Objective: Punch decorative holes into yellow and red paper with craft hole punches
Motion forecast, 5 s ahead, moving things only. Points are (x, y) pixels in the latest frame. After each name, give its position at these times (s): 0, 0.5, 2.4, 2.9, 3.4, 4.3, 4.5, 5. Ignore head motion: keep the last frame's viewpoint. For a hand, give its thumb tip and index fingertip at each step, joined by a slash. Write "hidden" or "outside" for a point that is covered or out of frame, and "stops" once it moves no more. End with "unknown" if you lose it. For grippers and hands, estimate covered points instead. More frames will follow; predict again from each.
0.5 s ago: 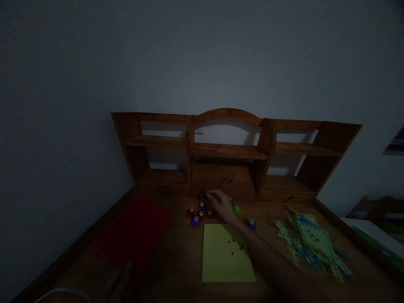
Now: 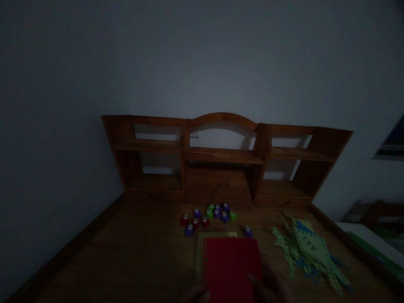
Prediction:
red paper sheet: (232, 269) (229, 286) hidden (160, 237) (161, 238) (176, 246) (197, 221) (211, 212)
purple craft hole punch: (189, 230) (189, 230) hidden hidden hidden (222, 222) (243, 223) (240, 224)
right hand: (252, 269)/(248, 254) (254, 275)/(252, 251) (252, 278)/(243, 257) (192, 229)/(192, 228) (191, 234)/(187, 229) (221, 226)/(222, 208) (242, 223)/(238, 214) (241, 233)/(239, 217)

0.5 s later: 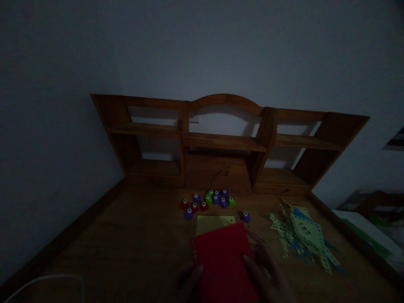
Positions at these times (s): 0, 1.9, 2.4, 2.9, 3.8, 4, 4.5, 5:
red paper sheet: (224, 263) hidden (159, 219) (161, 220) (174, 228) (195, 205) (210, 197) (207, 197)
purple craft hole punch: (188, 214) hidden hidden hidden (220, 207) (240, 208) (237, 209) (238, 213)
right hand: (249, 255)/(248, 234) (248, 264)/(239, 242) (191, 212)/(191, 211) (190, 217)/(185, 212) (218, 210)/(220, 193) (239, 208)/(236, 200) (238, 217)/(237, 203) (236, 218)/(236, 205)

